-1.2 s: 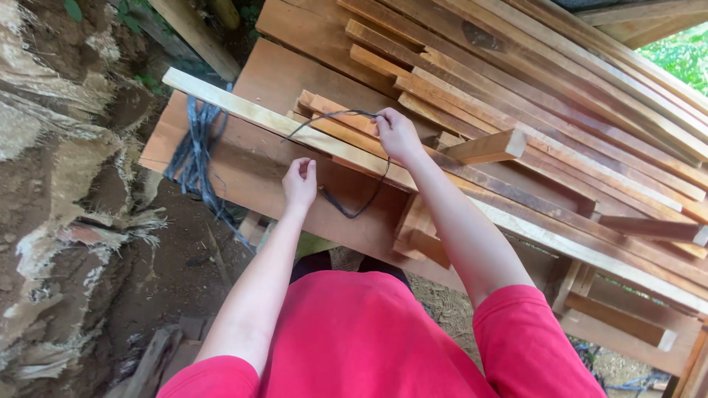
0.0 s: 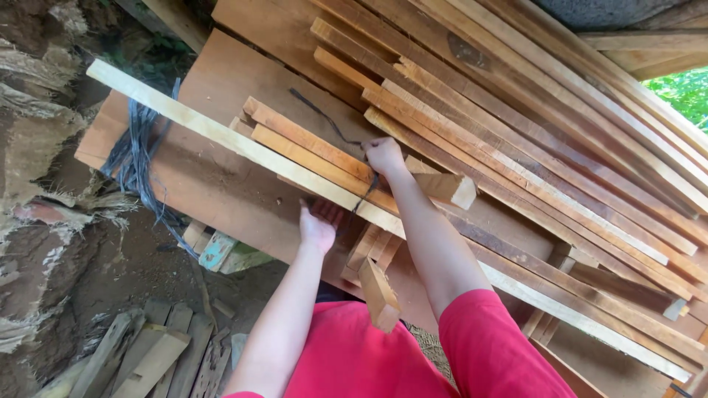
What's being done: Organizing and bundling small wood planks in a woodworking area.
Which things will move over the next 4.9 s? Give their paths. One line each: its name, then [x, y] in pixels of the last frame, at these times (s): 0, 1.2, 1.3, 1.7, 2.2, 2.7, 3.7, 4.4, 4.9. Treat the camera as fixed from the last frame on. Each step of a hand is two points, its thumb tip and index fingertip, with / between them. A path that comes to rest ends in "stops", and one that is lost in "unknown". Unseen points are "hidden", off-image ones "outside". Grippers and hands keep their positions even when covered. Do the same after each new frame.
short black tie strap: [371, 164] [370, 174] [361, 183] [372, 184] [409, 158] [357, 172] [351, 176] [360, 190] [364, 194]
left hand: [296, 197]/[318, 199] [324, 201]/[333, 197] [324, 199]/[334, 198] [333, 211]/[338, 219] [349, 209]/[343, 210] [352, 199]/[347, 200] [357, 193]/[351, 203] [370, 189]/[356, 193] [373, 161]/[369, 150]
right hand: [365, 147]/[362, 150] [371, 139]/[371, 146] [376, 145]/[374, 153] [382, 151]/[374, 163] [370, 140]/[358, 160] [325, 174]/[325, 181] [362, 188]/[357, 178] [366, 168]/[364, 171] [368, 173]/[369, 184]

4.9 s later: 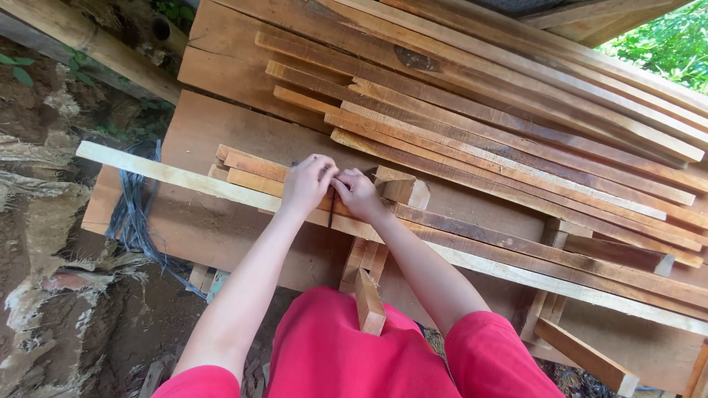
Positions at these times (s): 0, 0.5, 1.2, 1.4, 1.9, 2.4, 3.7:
left hand: [335, 169]/[329, 160] [330, 188]/[329, 187] [331, 188]/[332, 191] [331, 189]/[333, 191] [330, 188]/[332, 190] [335, 186]/[329, 199] [338, 191]/[336, 209]
right hand: [333, 182]/[336, 192] [336, 176]/[336, 185] [337, 188]/[329, 177] [341, 190]/[334, 186] [340, 187]/[336, 184] [341, 165]/[339, 180] [340, 158]/[336, 169]

